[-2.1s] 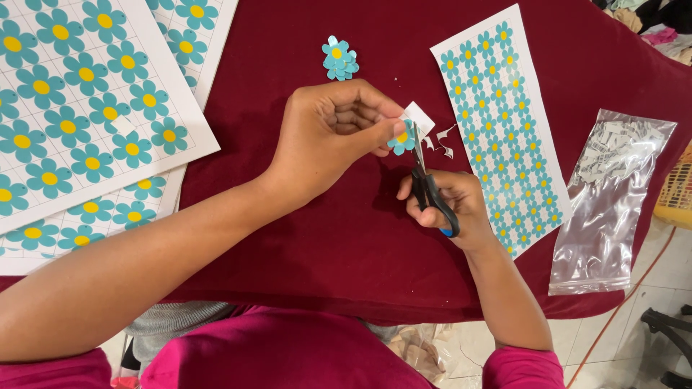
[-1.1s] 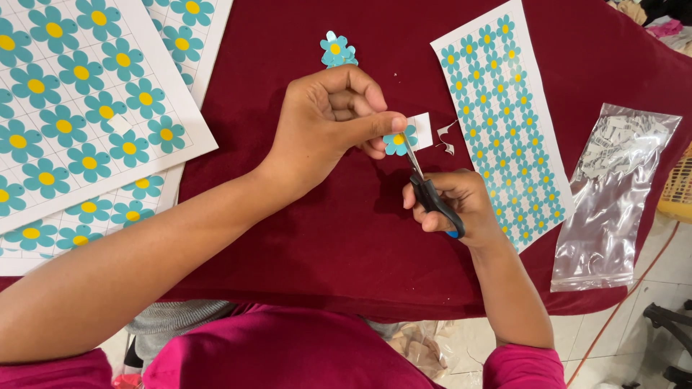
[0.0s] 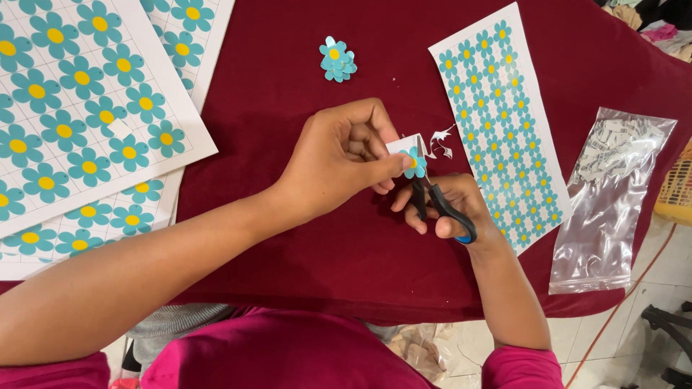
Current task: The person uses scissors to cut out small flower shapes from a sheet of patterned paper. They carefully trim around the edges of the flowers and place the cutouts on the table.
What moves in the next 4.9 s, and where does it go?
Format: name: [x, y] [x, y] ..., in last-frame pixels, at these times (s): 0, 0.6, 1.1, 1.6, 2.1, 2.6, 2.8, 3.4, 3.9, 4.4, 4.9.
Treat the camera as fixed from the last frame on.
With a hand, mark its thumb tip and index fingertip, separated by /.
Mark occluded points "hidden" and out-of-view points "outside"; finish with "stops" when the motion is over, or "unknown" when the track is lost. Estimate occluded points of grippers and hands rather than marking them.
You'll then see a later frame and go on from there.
blue paper flower cutout: [413, 162] [417, 156] [416, 152] [416, 150] [412, 157] [411, 158] [409, 158] [396, 156] [402, 134] [405, 143] [401, 143]
left hand: [413, 160]/[389, 153] [412, 161]/[387, 161] [412, 155]/[396, 154] [410, 147]/[398, 147] [408, 145]/[396, 152] [408, 144]/[396, 151] [408, 143]/[398, 148] [406, 129]/[392, 140] [406, 136]/[395, 124] [404, 137]/[401, 133] [404, 134]/[399, 131]
right hand: [439, 228]/[397, 208] [427, 221]/[408, 208] [425, 217]/[406, 197] [424, 213]/[409, 198] [432, 225]/[402, 199] [425, 218]/[406, 199] [427, 220]/[408, 202] [422, 222]/[409, 207] [419, 214]/[405, 198] [424, 218]/[402, 196] [417, 217]/[403, 200]

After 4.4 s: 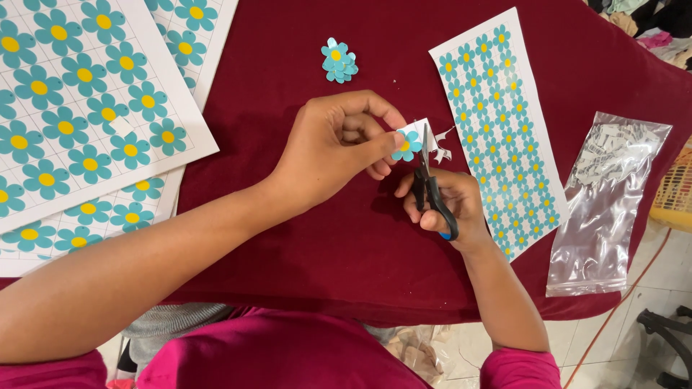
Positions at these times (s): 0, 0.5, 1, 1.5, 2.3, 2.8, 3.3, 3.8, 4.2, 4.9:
blue paper flower cutout: [405, 145] [402, 144] [404, 139] [407, 132] [407, 132] [409, 143] [412, 156] [413, 168] [410, 162] [412, 156]
left hand: [405, 139]/[402, 135] [405, 135]/[400, 132] [413, 151]/[402, 116] [405, 130]/[398, 122] [402, 125]/[392, 120] [410, 138]/[399, 136] [414, 164]/[394, 167] [412, 175]/[401, 186] [408, 169]/[400, 181] [410, 164]/[401, 175]
right hand: [424, 219]/[402, 197] [417, 218]/[402, 201] [420, 214]/[407, 200] [420, 216]/[408, 202] [419, 219]/[408, 206] [425, 223]/[401, 203] [429, 223]/[399, 201] [432, 242]/[402, 215] [425, 231]/[400, 210] [419, 223]/[407, 208]

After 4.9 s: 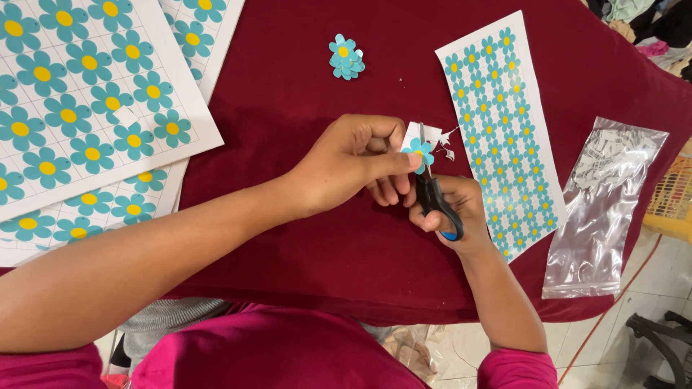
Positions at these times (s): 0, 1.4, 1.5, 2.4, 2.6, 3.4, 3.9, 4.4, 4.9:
blue paper flower cutout: [418, 155] [419, 159] [419, 159] [409, 150] [409, 150] [411, 143] [411, 138] stops
left hand: [417, 162]/[407, 173] [408, 154]/[415, 166] [409, 154]/[416, 166] [403, 142]/[409, 151] [406, 139]/[411, 149] [407, 144]/[411, 139] [416, 135]/[400, 127] stops

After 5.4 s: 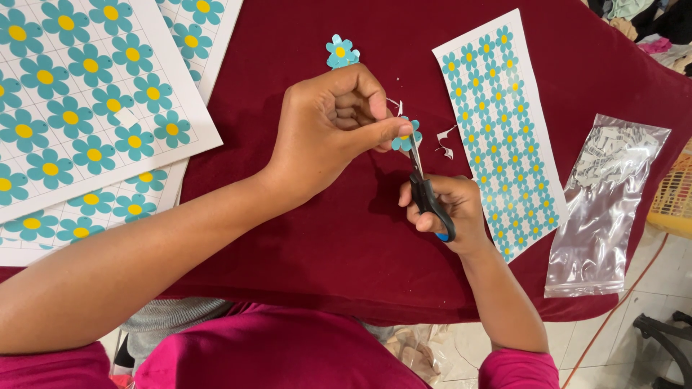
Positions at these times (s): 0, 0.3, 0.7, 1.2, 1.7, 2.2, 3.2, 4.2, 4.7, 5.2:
black scissors with blue trim: [422, 188] [422, 188] [420, 188] [425, 182] [425, 185] [424, 186] [429, 182] stops
blue paper flower cutout: [407, 135] [405, 135] [403, 136] [415, 143] [418, 150] [420, 151] [417, 153] [414, 148] [408, 142] [403, 135]
left hand: [411, 128]/[377, 122] [412, 125]/[383, 123] [412, 124]/[383, 122] [415, 141]/[399, 142] [417, 154]/[402, 155] [418, 156]/[406, 158] [416, 154]/[413, 141] [412, 147]/[414, 137] [407, 134]/[400, 113] [404, 122]/[386, 101]

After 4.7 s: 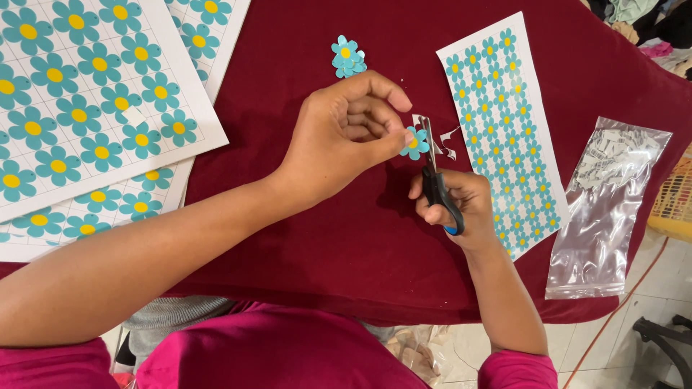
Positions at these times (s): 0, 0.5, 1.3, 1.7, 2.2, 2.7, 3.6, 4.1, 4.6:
black scissors with blue trim: [435, 178] [432, 177] [464, 164] [487, 158] [564, 143] [571, 135] [601, 141] [592, 168] [568, 170]
blue paper flower cutout: [413, 143] [408, 135] [412, 156] [403, 125] [371, 88] [360, 88] hidden hidden hidden
narrow flower-patterned sheet: [503, 140] [503, 140] [503, 140] [503, 140] [503, 140] [503, 140] [504, 135] [498, 132] [491, 131]
pile of cut paper flowers: [348, 58] [348, 58] [348, 58] [348, 58] [362, 78] [353, 77] stops
left hand: [411, 134]/[405, 114] [409, 123]/[391, 102] [405, 147]/[415, 134] [391, 112]/[406, 112] [376, 103]/[403, 59] [374, 95]/[389, 50] [471, 106]/[465, 32] [475, 31]/[472, 6] [408, 96]/[403, 6]
right hand: [427, 214]/[414, 199] [424, 212]/[414, 201] [426, 175]/[446, 151] [451, 169]/[474, 153] [521, 147]/[550, 140] [533, 132]/[557, 129] [593, 118]/[599, 124] [577, 159]/[603, 172] [595, 172]/[599, 198]

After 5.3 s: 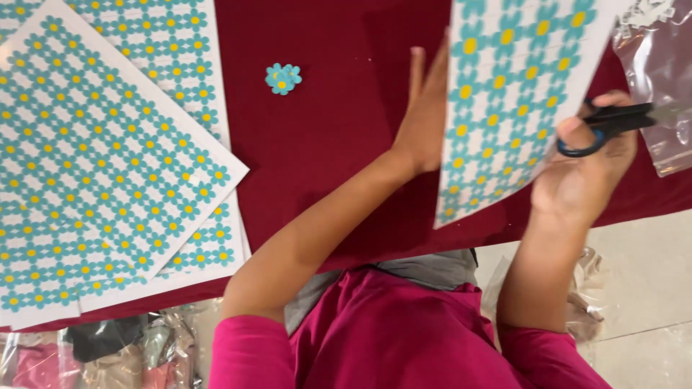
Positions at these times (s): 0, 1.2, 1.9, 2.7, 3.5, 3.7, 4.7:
black scissors with blue trim: [616, 119] [436, 238] [430, 236] stops
narrow flower-patterned sheet: [510, 92] [414, 113] [419, 119] [421, 113] [414, 115] [416, 118] [425, 123]
left hand: [498, 116]/[474, 43] [393, 170]/[372, 131] [390, 174]/[367, 138] [385, 174]/[370, 142] [385, 182]/[377, 183] [387, 187]/[375, 151] [394, 202]/[385, 163]
right hand: [562, 121]/[600, 106] [434, 280]/[409, 246] [422, 272]/[410, 245] [416, 266]/[419, 254] [409, 266]/[411, 252] [408, 263]/[408, 247] [404, 258]/[425, 259]

